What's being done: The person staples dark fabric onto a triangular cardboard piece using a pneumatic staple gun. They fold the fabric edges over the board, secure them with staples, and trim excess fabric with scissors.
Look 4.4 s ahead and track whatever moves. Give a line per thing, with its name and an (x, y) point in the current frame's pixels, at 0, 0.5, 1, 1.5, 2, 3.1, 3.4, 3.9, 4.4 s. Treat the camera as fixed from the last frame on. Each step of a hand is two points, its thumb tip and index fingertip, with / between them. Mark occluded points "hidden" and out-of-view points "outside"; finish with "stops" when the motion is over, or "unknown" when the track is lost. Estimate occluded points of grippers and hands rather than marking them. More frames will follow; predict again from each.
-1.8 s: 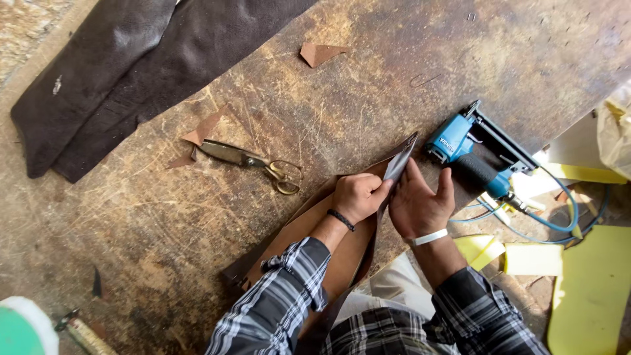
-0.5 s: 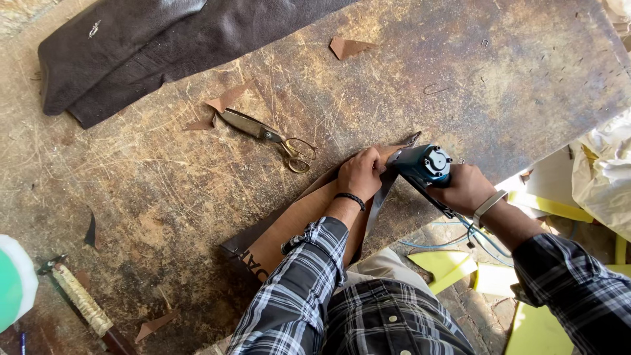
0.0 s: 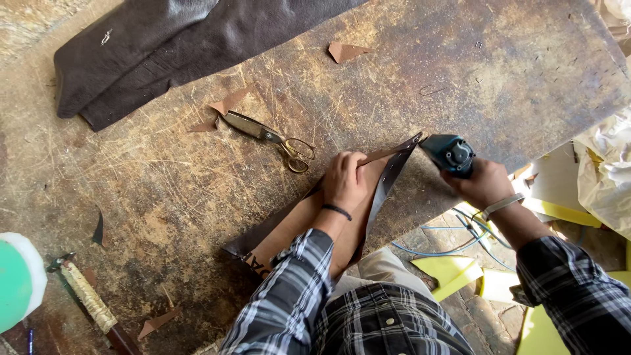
blue pneumatic staple gun: (452, 161) (474, 153) (474, 153) (474, 153) (471, 142) (389, 171) (396, 178) (436, 188) (458, 172)
triangular board covered in dark leather: (317, 219) (335, 215) (343, 213) (332, 204) (318, 218) (307, 227) (308, 226) (329, 214) (374, 185)
left hand: (362, 165)/(361, 155) (333, 166)/(323, 169) (358, 145)/(359, 136) (367, 156)/(363, 132) (351, 173)/(357, 132) (343, 183)/(353, 133) (344, 182)/(353, 129) (374, 178)/(373, 154) (437, 188)/(423, 163)
right hand: (442, 177)/(457, 169) (400, 172)/(396, 164) (383, 146)/(373, 155) (379, 156)/(370, 157) (439, 166)/(482, 129) (384, 181)/(388, 185) (389, 187)/(389, 187) (441, 192)/(418, 179) (464, 178)/(443, 160)

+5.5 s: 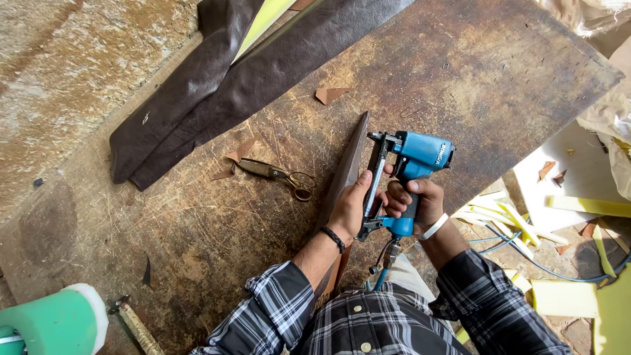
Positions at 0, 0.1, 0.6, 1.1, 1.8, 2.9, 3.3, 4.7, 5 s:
blue pneumatic staple gun: (406, 175) (402, 175) (372, 215) (376, 200) (368, 182) (349, 206) (348, 228) (415, 215) (438, 228)
triangular board covered in dark leather: (340, 202) (340, 202) (324, 231) (322, 234) (321, 235) (314, 240) (310, 240) (310, 231) (310, 231)
left hand: (365, 170)/(384, 197) (357, 177)/(358, 185) (320, 163)/(334, 156) (337, 193)/(334, 153) (338, 202)/(328, 155) (315, 230)/(312, 181) (283, 237)/(296, 213) (384, 246)/(367, 202) (409, 251)/(396, 215)
right hand: (413, 183)/(387, 166) (404, 183)/(381, 170) (371, 234)/(379, 239) (382, 216)/(386, 215) (372, 197)/(382, 200) (356, 223)/(366, 225) (349, 253)/(347, 244) (414, 227)/(395, 207) (437, 238)/(420, 219)

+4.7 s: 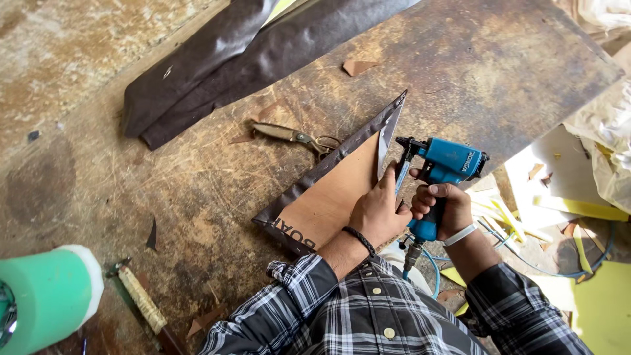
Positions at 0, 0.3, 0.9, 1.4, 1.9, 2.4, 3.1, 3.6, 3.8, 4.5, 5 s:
blue pneumatic staple gun: (434, 179) (456, 193) (473, 195) (461, 185) (440, 173) (406, 160) (374, 215) (379, 200) (373, 192) (362, 222) (370, 223)
triangular board covered in dark leather: (330, 192) (330, 192) (330, 192) (330, 192) (330, 192) (330, 192) (351, 189) (350, 200) (347, 202) (350, 194) (346, 200)
left hand: (403, 207)/(389, 164) (430, 210)/(417, 177) (447, 235)/(447, 191) (439, 219)/(440, 179) (409, 175)/(419, 170) (361, 165)/(370, 178) (316, 175)/(336, 171) (334, 206)/(334, 168) (333, 208)/(331, 170) (308, 184)/(329, 180) (295, 175)/(326, 177)
right hand: (435, 189)/(413, 172) (455, 202)/(437, 185) (481, 203)/(473, 220) (470, 192)/(455, 185) (450, 179)/(431, 167) (403, 166)/(388, 163) (376, 236)/(386, 235) (381, 222)/(393, 226) (380, 209)/(395, 218) (366, 247)/(375, 245) (368, 247)/(369, 242)

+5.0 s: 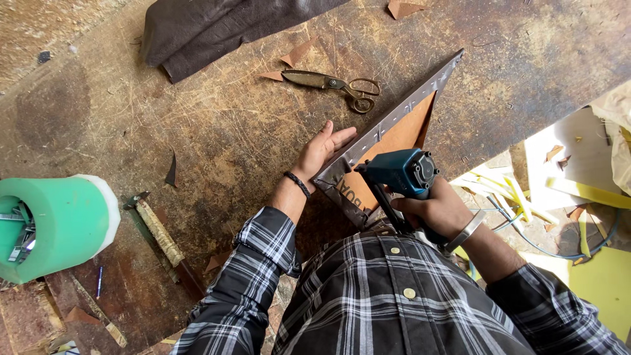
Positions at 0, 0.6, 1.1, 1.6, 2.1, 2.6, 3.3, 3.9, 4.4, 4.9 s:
blue pneumatic staple gun: (400, 181) (424, 175) (451, 131) (481, 126) stops
triangular board covered in dark leather: (380, 153) (380, 149) (390, 149) (393, 149) (369, 70) (391, 69) (371, 176) (371, 195) (380, 123) (384, 120)
left hand: (327, 119)/(354, 129) (326, 115)/(350, 126) (353, 149)/(351, 134) (352, 175)/(357, 140) (301, 58)/(295, 8) (371, 132)/(363, 121) (348, 181)/(357, 160) (358, 199)/(365, 171) (374, 153)/(369, 111) (373, 111)/(380, 89)
right hand: (394, 205)/(396, 200) (419, 188)/(407, 179) (454, 152)/(465, 128) (447, 120)/(455, 90) (410, 98)/(417, 75) (397, 118)/(379, 125) (402, 116)/(430, 85) (396, 151)/(432, 117) (418, 89)/(411, 93) (421, 93)/(408, 101)

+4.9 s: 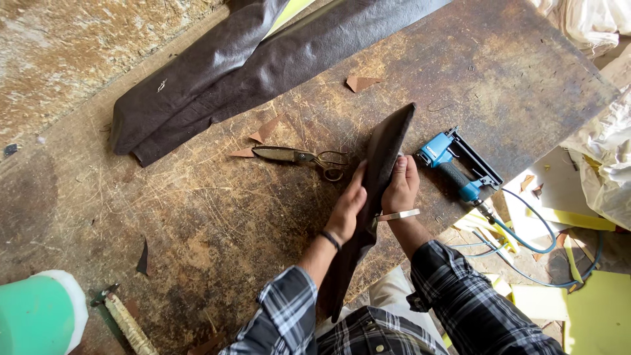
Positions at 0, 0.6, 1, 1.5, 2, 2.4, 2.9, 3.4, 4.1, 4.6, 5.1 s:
blue pneumatic staple gun: (456, 166) (456, 166) (456, 166) (457, 148) (450, 168) (442, 186) (447, 214) (433, 244) (424, 215) (416, 225) (430, 202)
triangular board covered in dark leather: (373, 192) (374, 188) (382, 187) (388, 211) (394, 250) (392, 264) (400, 276) (389, 276) (381, 280) (375, 272) (370, 258)
left hand: (362, 188)/(363, 160) (410, 163)/(405, 125) (397, 168)/(385, 135) (364, 187)/(339, 149) (390, 211)/(386, 173) (395, 219)/(398, 181) (388, 226)/(392, 207) (391, 235)/(391, 208) (385, 248)/(387, 208) (350, 255)/(367, 242) (349, 260)/(356, 236)
right hand: (403, 158)/(391, 166) (405, 161)/(395, 168) (401, 150)/(393, 160) (446, 182)/(463, 150) (464, 198)/(472, 193) (451, 212)/(458, 210) (460, 253)/(464, 248) (455, 284)/(460, 277) (431, 253)/(443, 254) (420, 273)/(432, 272) (433, 232)/(431, 227)

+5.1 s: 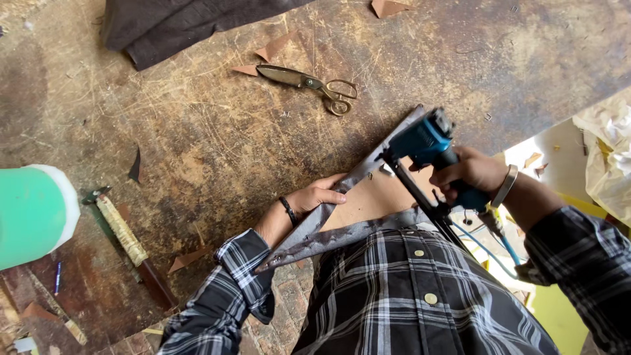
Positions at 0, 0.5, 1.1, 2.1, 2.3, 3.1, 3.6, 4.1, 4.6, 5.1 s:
blue pneumatic staple gun: (432, 158) (503, 107) (524, 140) (540, 120) (528, 113) (480, 111) (453, 120) (443, 123) (432, 137) (431, 132)
triangular board covered in dark leather: (363, 199) (374, 156) (375, 163) stops
left hand: (341, 202)/(351, 183) (339, 167)/(336, 152) (349, 86)/(346, 76) (507, 106)/(496, 102) (500, 105)/(489, 87) (440, 155)/(433, 138) (402, 145)/(435, 154) (390, 145)/(422, 157) (391, 146)/(421, 158) (444, 156)/(448, 140)
right hand: (431, 182)/(429, 179) (510, 120)/(481, 103) (536, 150)/(509, 127) (551, 137)/(519, 111) (540, 132)/(506, 109) (491, 130)/(455, 110) (466, 136)/(429, 123) (459, 138)/(421, 129) (433, 140)/(424, 142) (427, 134)/(400, 154)

